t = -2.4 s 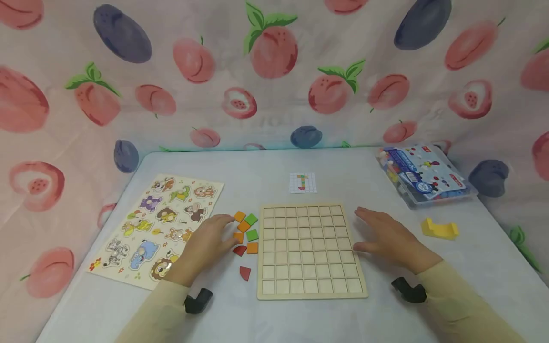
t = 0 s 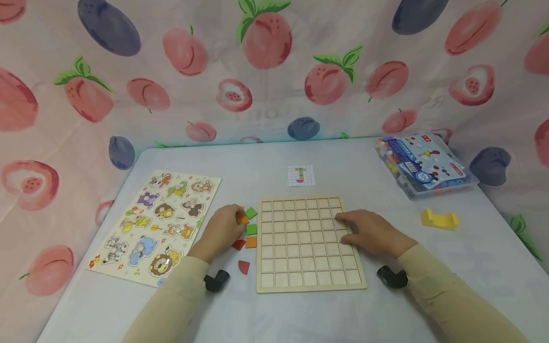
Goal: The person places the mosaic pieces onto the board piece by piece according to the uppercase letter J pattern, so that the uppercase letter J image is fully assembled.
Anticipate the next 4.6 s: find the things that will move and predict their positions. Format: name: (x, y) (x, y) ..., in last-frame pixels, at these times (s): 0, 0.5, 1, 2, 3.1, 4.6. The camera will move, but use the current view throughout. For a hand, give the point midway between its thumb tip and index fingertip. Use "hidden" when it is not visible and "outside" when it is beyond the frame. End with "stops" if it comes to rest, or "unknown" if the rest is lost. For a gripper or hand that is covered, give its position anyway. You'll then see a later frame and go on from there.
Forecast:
orange square tile: (244, 220) (256, 219) (268, 219) (282, 215) (290, 215) (290, 215)
left hand: (246, 219) (258, 219) (271, 219) (285, 214) (294, 214) (265, 211)

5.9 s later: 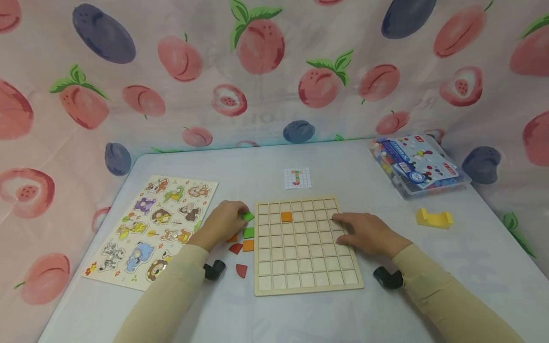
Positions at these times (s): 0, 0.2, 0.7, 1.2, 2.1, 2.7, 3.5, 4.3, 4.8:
green square tile: (248, 217) (248, 217) (248, 217) (247, 217) (264, 213) (276, 214) (292, 216) (298, 216) (299, 217)
left hand: (249, 217) (249, 217) (250, 217) (249, 216) (265, 211) (277, 212) (292, 214) (299, 214) (299, 215)

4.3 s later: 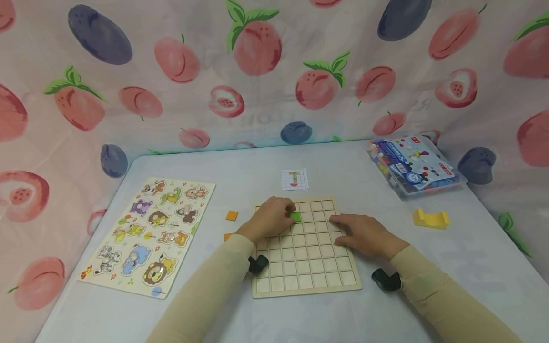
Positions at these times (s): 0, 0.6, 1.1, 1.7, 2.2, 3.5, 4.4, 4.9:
left hand: (297, 216) (297, 216) (295, 214) (276, 209) (258, 209) (237, 216) stops

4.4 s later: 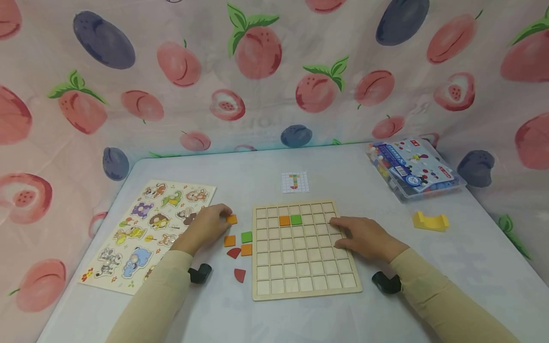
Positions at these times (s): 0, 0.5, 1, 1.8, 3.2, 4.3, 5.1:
orange square tile: (232, 219) (232, 219) (236, 218) (244, 216) (275, 216) (297, 220) (305, 220)
left hand: (233, 219) (234, 220) (238, 218) (247, 215) (278, 214) (299, 217) (306, 217)

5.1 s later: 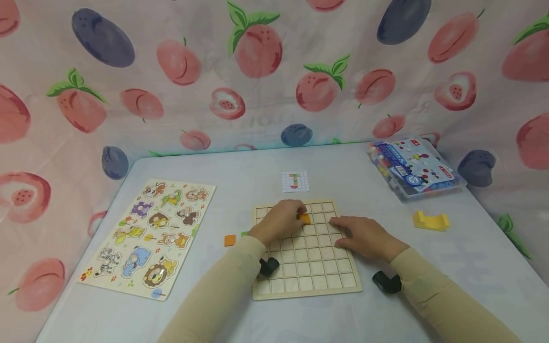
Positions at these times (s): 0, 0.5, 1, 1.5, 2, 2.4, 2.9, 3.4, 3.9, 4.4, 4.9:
left hand: (307, 217) (308, 215) (309, 216) (307, 216) (295, 214) (282, 214) (263, 216) (249, 222) (245, 227) (245, 231) (246, 232)

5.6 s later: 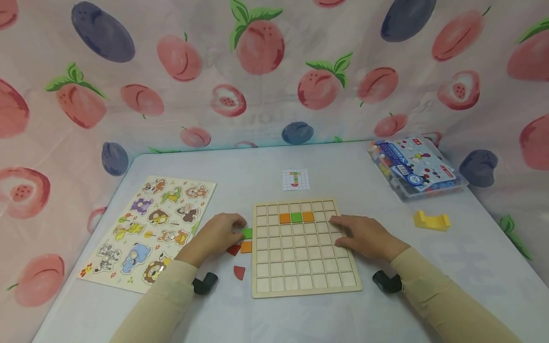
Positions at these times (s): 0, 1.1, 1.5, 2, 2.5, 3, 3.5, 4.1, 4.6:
orange square tile: hidden hidden hidden (225, 236) (222, 235) (223, 233) (237, 229) (260, 225) (272, 228)
left hand: (247, 231) (242, 233) (238, 234) (228, 233) (223, 235) (223, 234) (239, 228) (261, 224) (275, 226)

